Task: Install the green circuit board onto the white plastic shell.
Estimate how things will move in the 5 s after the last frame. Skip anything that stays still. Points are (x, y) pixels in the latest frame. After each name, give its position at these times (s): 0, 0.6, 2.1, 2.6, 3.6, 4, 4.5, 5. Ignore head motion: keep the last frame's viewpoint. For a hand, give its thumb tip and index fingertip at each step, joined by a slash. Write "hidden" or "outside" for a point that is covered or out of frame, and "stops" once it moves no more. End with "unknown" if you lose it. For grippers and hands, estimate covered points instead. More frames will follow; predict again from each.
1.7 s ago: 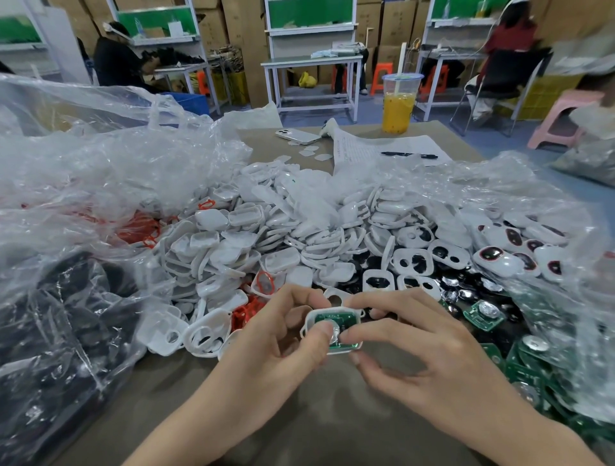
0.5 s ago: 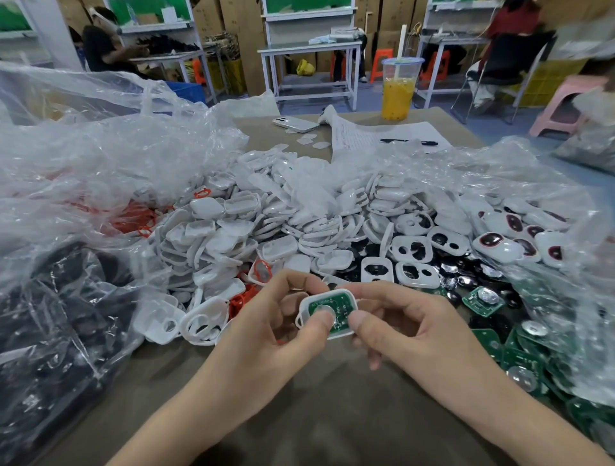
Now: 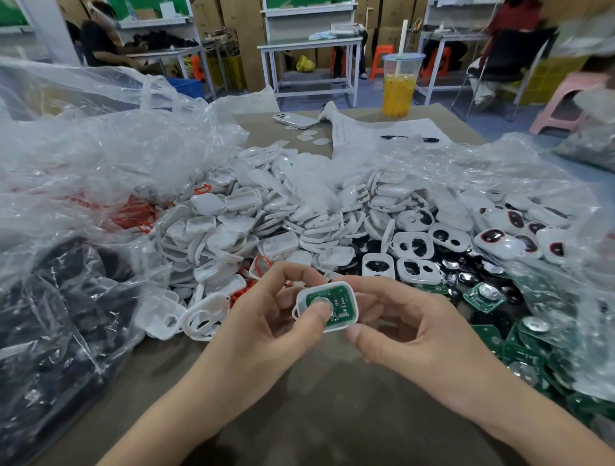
green circuit board: (330, 306) (330, 303) (345, 308) (345, 313) (344, 314) (347, 341) stops
white plastic shell with red-rimmed black button: (326, 307) (326, 305) (341, 308) (341, 313) (341, 315) (343, 341) (344, 347) (344, 347)
left hand: (330, 308)/(327, 296) (326, 305)/(333, 290) (327, 325)/(349, 277) (334, 321)/(347, 287) (338, 334)/(342, 301) (346, 363)/(342, 336) (350, 366)/(347, 336) (320, 344)/(346, 345)
right hand: (346, 333)/(330, 285) (343, 335)/(333, 286) (360, 306)/(345, 297) (351, 309)/(353, 305) (356, 313)/(351, 304) (371, 304)/(357, 299) (369, 335)/(353, 314) (354, 375)/(344, 323)

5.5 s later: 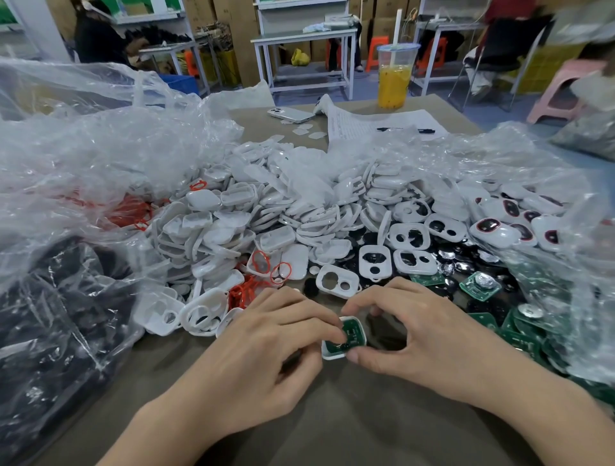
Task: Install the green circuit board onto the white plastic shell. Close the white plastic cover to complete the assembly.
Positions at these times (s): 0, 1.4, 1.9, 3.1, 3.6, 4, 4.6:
plain white plastic cover: (294, 261) (294, 261) (294, 261) (294, 261) (298, 256) (327, 256) (329, 273)
left hand: (318, 344)/(343, 345) (306, 283)/(308, 272) (299, 276)/(306, 271) (287, 262)/(282, 253) (278, 264)/(278, 244) (314, 261)/(321, 237) (310, 274)/(322, 255)
right hand: (349, 364)/(340, 313) (400, 270)/(398, 250) (416, 252)/(409, 254) (401, 263)/(393, 246) (381, 251)/(375, 239) (336, 258)/(330, 234) (337, 275)/(333, 265)

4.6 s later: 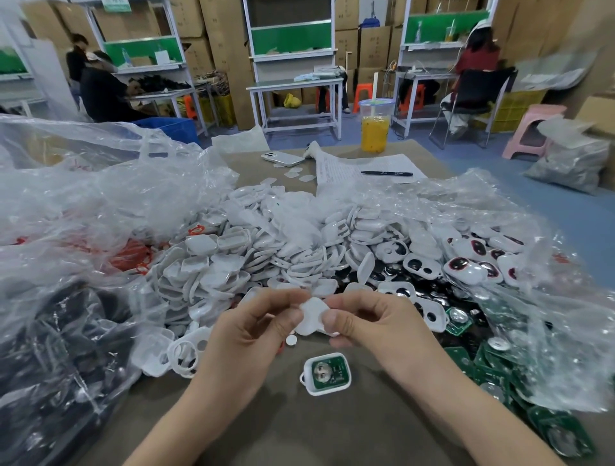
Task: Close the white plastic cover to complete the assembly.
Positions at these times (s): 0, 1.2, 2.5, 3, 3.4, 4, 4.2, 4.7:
plain white plastic cover: (312, 316) (324, 368) (331, 371) (333, 371) (332, 373) (333, 372) (332, 371) (334, 367)
left hand: (297, 316)/(307, 298) (320, 389)/(326, 372) (328, 390)/(330, 394) (328, 389)/(327, 391) (325, 393)/(326, 394) (327, 396)/(330, 391) (333, 394)/(327, 392) (328, 386)/(332, 372)
right hand: (321, 317)/(317, 307) (340, 404)/(325, 321) (332, 383)/(320, 343) (332, 382)/(320, 344) (331, 383)/(319, 350) (331, 388)/(318, 345) (330, 387)/(320, 345) (329, 384)/(317, 340)

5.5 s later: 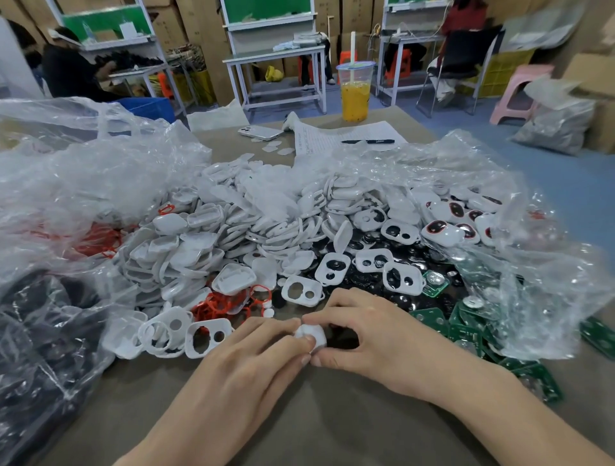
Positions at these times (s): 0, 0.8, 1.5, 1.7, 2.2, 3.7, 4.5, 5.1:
white plastic shell with red-rimmed black button: (311, 340) (309, 347) (293, 332) (291, 336) (296, 334) (292, 324) (286, 333) (282, 323)
plain white plastic cover: (309, 336) (307, 343) (293, 329) (291, 334) (296, 333) hidden (287, 337) (283, 327)
left hand: (305, 358)/(312, 350) (304, 350)/(318, 339) (289, 326)/(292, 314) (288, 323)/(287, 328) (290, 315)/(290, 324) (283, 342)/(276, 340) (284, 339)/(287, 342) (283, 333)/(280, 316)
right hand: (305, 355)/(293, 315) (304, 358)/(290, 319) (300, 327)/(300, 313) (294, 330)/(297, 320) (298, 320)/(300, 315) (307, 334)/(310, 324) (291, 348)/(299, 331) (291, 333)/(303, 327)

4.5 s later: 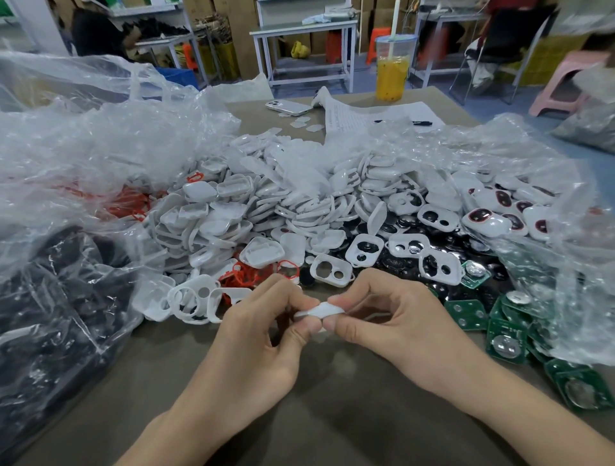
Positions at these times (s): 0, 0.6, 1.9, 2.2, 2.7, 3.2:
white plastic shell with red-rimmed black button: (320, 310) (319, 299) (326, 292) (324, 307) (323, 305) (325, 299)
left hand: (316, 315)/(320, 319) (318, 309)/(316, 292) (325, 288)/(330, 276) (325, 297)/(324, 304) (323, 298)/(324, 302) (325, 314)/(335, 294)
right hand: (326, 325)/(332, 309) (328, 310)/(343, 305) (344, 291)/(331, 251) (334, 303)/(325, 250) (334, 297)/(327, 248) (328, 292)/(322, 270)

